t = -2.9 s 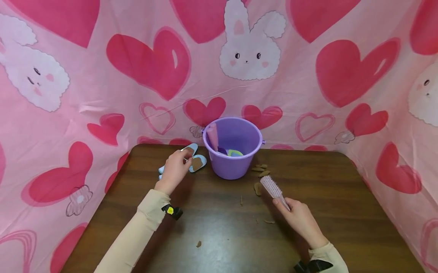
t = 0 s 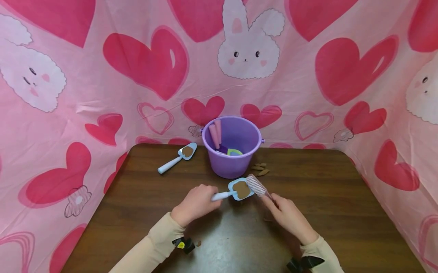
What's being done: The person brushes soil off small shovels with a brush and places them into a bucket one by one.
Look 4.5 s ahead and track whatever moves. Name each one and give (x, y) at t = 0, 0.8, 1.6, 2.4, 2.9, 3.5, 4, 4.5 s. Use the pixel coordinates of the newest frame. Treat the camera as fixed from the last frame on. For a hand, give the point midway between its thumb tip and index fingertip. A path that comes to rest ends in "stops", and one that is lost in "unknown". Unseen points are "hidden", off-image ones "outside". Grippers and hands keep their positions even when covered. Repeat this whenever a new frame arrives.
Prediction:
pink scrub brush: (259, 188) (253, 191) (253, 187) (250, 188) (257, 180) (258, 181) (252, 184) (257, 179)
light blue square-bladed shovel: (233, 193) (237, 192) (239, 186) stops
left hand: (218, 203) (227, 203) (228, 199) (226, 199) (225, 200) (227, 199) stops
right hand: (267, 203) (261, 198) (261, 199) (260, 202) (267, 195) (266, 195) (261, 197) (265, 194)

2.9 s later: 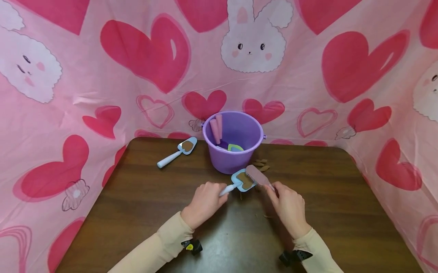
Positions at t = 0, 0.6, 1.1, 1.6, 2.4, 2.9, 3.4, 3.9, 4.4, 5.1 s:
pink scrub brush: (259, 177) (259, 179) (253, 181) (258, 177) (258, 175) (259, 175) (257, 178) (262, 175) (259, 179) (250, 184)
right hand: (268, 193) (267, 193) (262, 195) (266, 191) (267, 190) (267, 190) (266, 192) (269, 189) (267, 192) (259, 196)

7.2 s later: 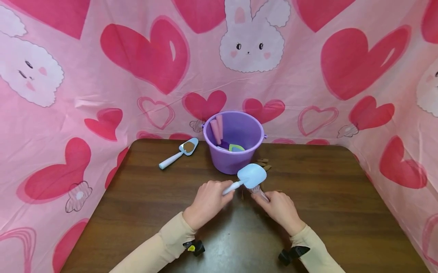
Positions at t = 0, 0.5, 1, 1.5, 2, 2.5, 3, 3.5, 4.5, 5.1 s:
pink scrub brush: (258, 192) (264, 189) (266, 189) (271, 185) (262, 190) (271, 177) (264, 189) (273, 176) (267, 181) (265, 182)
light blue square-bladed shovel: (244, 180) (245, 182) (246, 181) (247, 181) (248, 178) (246, 182) (247, 180) (247, 182) (238, 142) (229, 148)
left hand: (232, 192) (233, 195) (234, 195) (235, 194) (237, 192) (233, 196) (236, 194) (235, 195) (226, 152) (227, 143)
right hand: (261, 203) (266, 200) (267, 199) (271, 197) (265, 200) (275, 194) (267, 201) (278, 193) (276, 196) (273, 198)

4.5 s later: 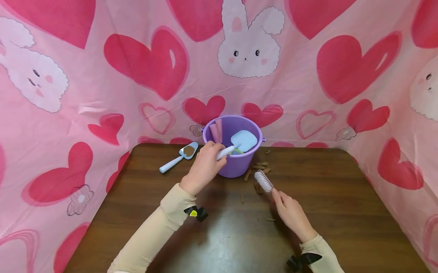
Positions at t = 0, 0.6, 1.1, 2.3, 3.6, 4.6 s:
pink scrub brush: (266, 184) (263, 184) (259, 188) (256, 195) (258, 196) (249, 191)
light blue square-bladed shovel: (237, 145) (228, 151) (223, 152) stops
light blue pointed shovel: (183, 156) (183, 156) (183, 156) (182, 154) (186, 169) (221, 187)
left hand: (225, 155) (226, 146) (204, 148) (172, 164) (175, 178) (209, 197)
right hand: (274, 198) (272, 200) (270, 201) (269, 207) (272, 208) (262, 203)

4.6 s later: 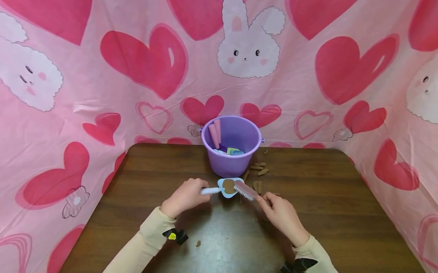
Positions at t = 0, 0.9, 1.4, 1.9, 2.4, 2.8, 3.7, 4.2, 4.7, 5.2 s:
pink scrub brush: (248, 192) (246, 189) (250, 184) (248, 186) (242, 188) (247, 185) (248, 183) (250, 183) (244, 186) (251, 180)
light blue pointed shovel: (222, 189) (231, 188) (233, 186) (234, 185) (229, 185) (231, 185) (232, 183) (231, 184) stops
left hand: (207, 197) (222, 198) (223, 198) (225, 197) (224, 197) (225, 197) (226, 197) (226, 197) stops

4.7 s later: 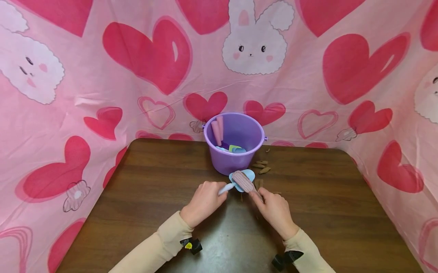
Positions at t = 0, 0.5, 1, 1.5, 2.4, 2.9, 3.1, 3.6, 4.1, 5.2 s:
pink scrub brush: (246, 184) (253, 179) (244, 184) (249, 178) (253, 178) (252, 175) (245, 181) (257, 175) (249, 182) (253, 183)
right hand: (257, 200) (263, 195) (258, 198) (259, 195) (263, 194) (261, 192) (258, 195) (267, 190) (261, 197) (264, 199)

